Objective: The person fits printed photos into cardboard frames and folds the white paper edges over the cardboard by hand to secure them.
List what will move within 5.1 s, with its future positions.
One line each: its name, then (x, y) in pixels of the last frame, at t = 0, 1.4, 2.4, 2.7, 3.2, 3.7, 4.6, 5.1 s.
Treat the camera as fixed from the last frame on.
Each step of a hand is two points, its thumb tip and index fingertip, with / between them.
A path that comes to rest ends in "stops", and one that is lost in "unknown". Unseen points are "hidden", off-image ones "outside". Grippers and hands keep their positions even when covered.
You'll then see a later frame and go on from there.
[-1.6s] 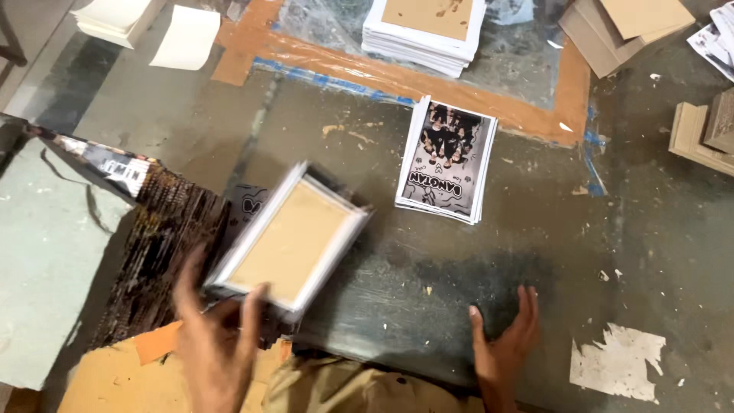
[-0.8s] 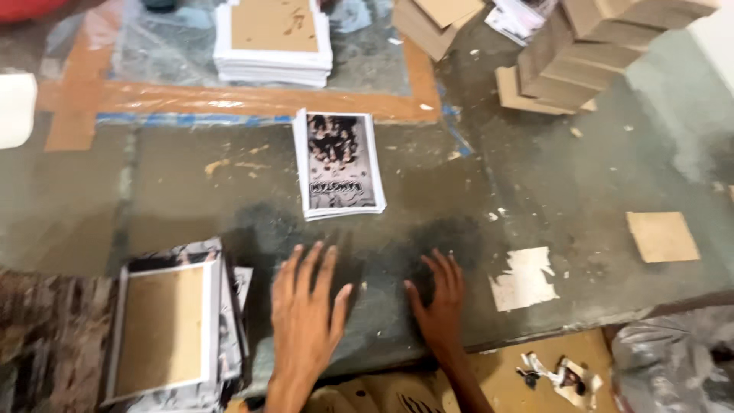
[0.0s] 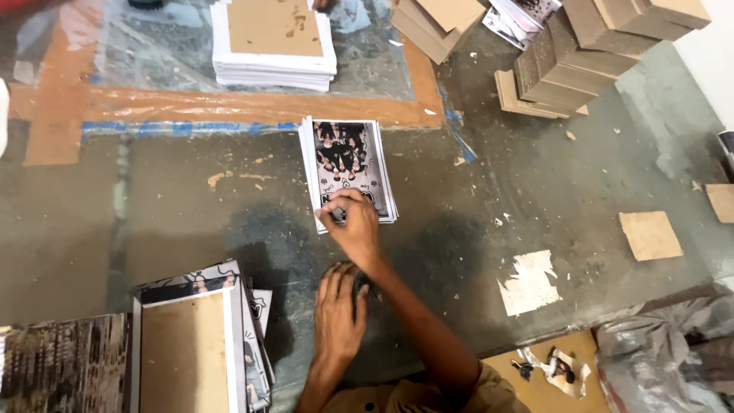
Bangtan photo with cardboard backing: (349, 171) (561, 297) (483, 262) (467, 260) (474, 269) (480, 265) (493, 299) (477, 283)
left hand: (362, 287)/(353, 266) (488, 289)/(504, 276) (432, 260)/(450, 241) (434, 273)/(445, 246) (439, 278)/(442, 260) (441, 272)/(420, 238) (453, 278)/(471, 247) (446, 288)/(457, 261)
right hand: (319, 212)/(327, 209) (561, 271)/(565, 276) (476, 266)/(475, 242) (458, 278)/(454, 254) (464, 283)/(498, 250) (455, 290)/(504, 256) (484, 320)/(488, 315) (473, 293)/(468, 264)

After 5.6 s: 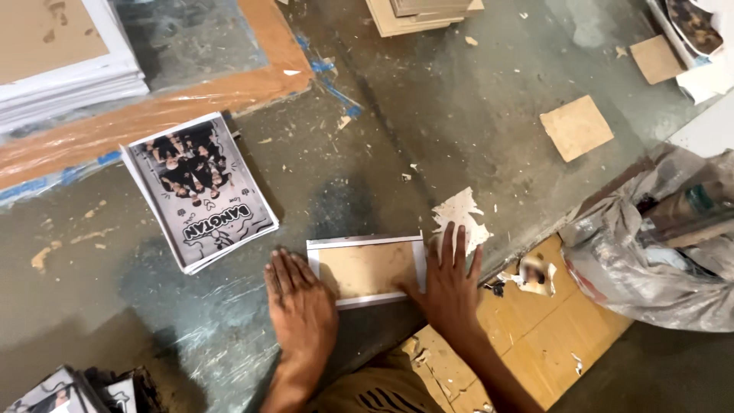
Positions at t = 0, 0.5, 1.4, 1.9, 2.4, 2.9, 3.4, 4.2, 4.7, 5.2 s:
Bangtan photo with cardboard backing: (367, 271) (365, 284) (363, 284) (358, 297) (354, 298) (353, 298) (346, 296) (345, 288) (371, 245) (362, 269)
left hand: (323, 278)/(309, 244) (346, 281)/(339, 287) (346, 234)/(346, 233) (335, 259)/(343, 241) (344, 266)/(348, 249) (379, 200)/(364, 171) (405, 192)/(396, 158) (361, 226)/(340, 245) (334, 279)/(338, 261) (308, 246)/(337, 240)
right hand: (393, 283)/(432, 234) (400, 275)/(438, 233) (390, 232)/(383, 237) (387, 253)/(384, 238) (359, 284)/(361, 236) (353, 299)/(370, 250) (349, 294)/(404, 239) (353, 305)/(413, 243) (413, 233)/(403, 235) (409, 232)/(391, 234)

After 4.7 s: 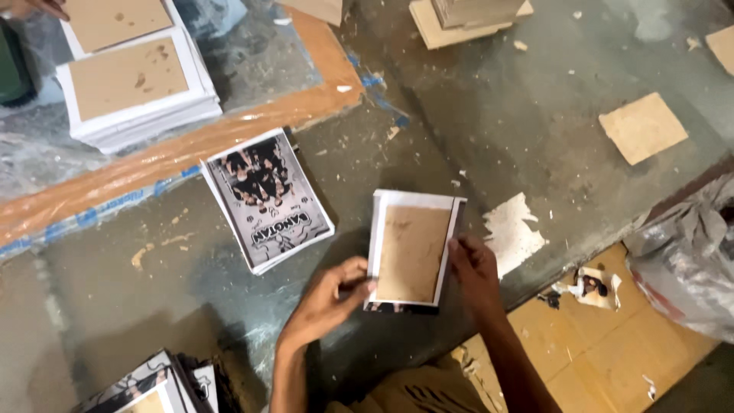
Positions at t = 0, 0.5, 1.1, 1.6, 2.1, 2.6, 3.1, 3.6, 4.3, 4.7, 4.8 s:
Bangtan photo with cardboard backing: (412, 252) (403, 275) (405, 283) (388, 299) (382, 305) (378, 304) (374, 308) (377, 306) (378, 313) (360, 310) (317, 284)
left hand: (376, 283)/(380, 266) (353, 250)/(380, 246) (372, 261)/(373, 256) (360, 259)/(369, 249) (368, 279)/(371, 259) (388, 196)/(378, 165) (411, 238)/(410, 199) (411, 189)/(400, 154) (374, 229)/(357, 245) (345, 297)/(348, 288) (284, 350)/(281, 322)
right hand: (454, 243)/(443, 245) (451, 241)/(432, 242) (444, 250)/(436, 252) (408, 251)/(408, 244) (391, 292)/(395, 249) (389, 298)/(392, 257) (383, 296)/(412, 245) (384, 294)/(435, 235) (381, 353)/(423, 277) (392, 334)/(434, 288) (398, 323)/(438, 284)

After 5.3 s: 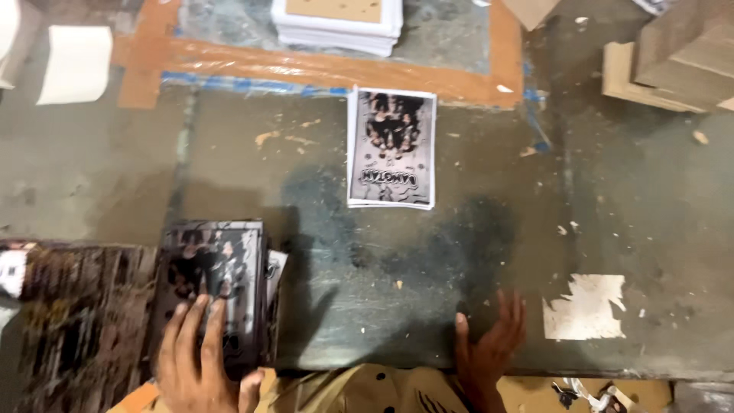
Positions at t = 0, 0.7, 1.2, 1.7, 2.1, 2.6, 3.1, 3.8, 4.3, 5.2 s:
Bangtan photo with cardboard backing: (211, 298) (240, 233) stops
Bangtan photo with cardboard backing: (393, 148) (385, 141) (387, 140) (391, 90) (467, 236) (476, 307) (483, 277) (487, 273) (511, 275) (471, 285)
left hand: (261, 360)/(222, 305) (419, 202)/(421, 188) (420, 194)/(414, 184) (402, 147)/(399, 139) (440, 215)/(444, 215) (476, 301)/(503, 283) (474, 250)/(506, 237) (472, 257)/(461, 217) (476, 281)/(473, 279) (455, 274)/(480, 253)
right hand: (462, 316)/(503, 294) (441, 233)/(447, 217) (431, 203)/(437, 185) (433, 200)/(436, 186) (491, 264)/(499, 221) (525, 309)/(524, 296) (529, 270)/(529, 252) (497, 290)/(562, 256) (513, 301)/(539, 284) (488, 292)/(500, 262)

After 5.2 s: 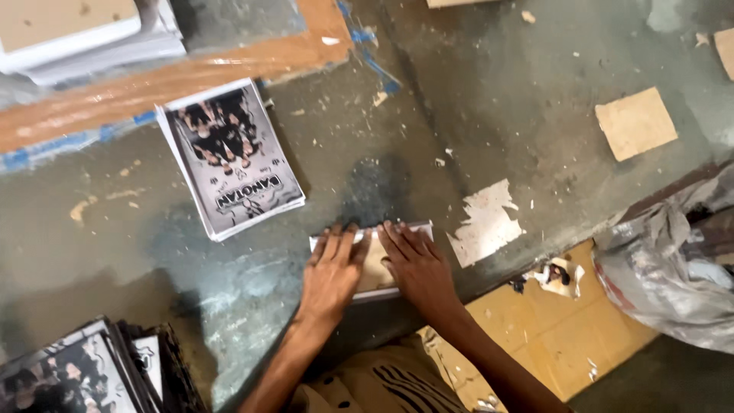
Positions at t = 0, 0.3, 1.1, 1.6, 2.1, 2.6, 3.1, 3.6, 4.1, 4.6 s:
Bangtan photo with cardboard backing: (373, 262) (379, 263) (367, 265) (359, 265) (360, 270) (354, 278) (358, 283) stops
left hand: (351, 262)/(363, 232) (313, 275)/(291, 247) (339, 259)/(345, 265) (317, 207)/(333, 233) (334, 218)/(338, 223) (318, 234)/(334, 222) (344, 251)/(348, 217) (321, 261)/(348, 226) (330, 180)/(337, 160) (381, 203)/(368, 162)
right hand: (389, 261)/(387, 229) (417, 263)/(460, 221) (414, 233)/(402, 234) (396, 208)/(387, 223) (389, 216)/(386, 221) (375, 233)/(375, 211) (372, 239)/(375, 226) (363, 264)/(362, 226) (352, 285)/(368, 234) (352, 281)/(385, 220)

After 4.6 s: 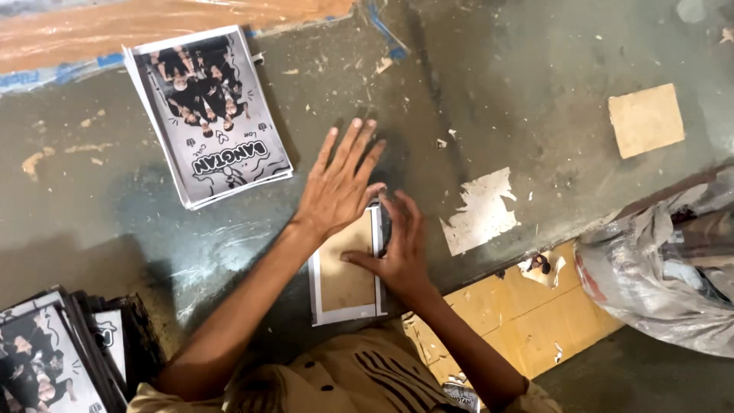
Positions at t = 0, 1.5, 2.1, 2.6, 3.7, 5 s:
Bangtan photo with cardboard backing: (346, 264) (349, 213) (330, 224) (331, 227) (340, 254) (324, 254)
left hand: (385, 180)/(376, 132) (297, 230)/(308, 199) (283, 184)/(305, 197) (303, 194)/(307, 189) (325, 234)/(332, 202) (395, 182)/(407, 149)
right hand: (345, 259)/(387, 198) (396, 179)/(382, 183) (389, 175)/(367, 191) (371, 188)/(363, 185) (345, 247)/(350, 197) (329, 239)/(393, 192)

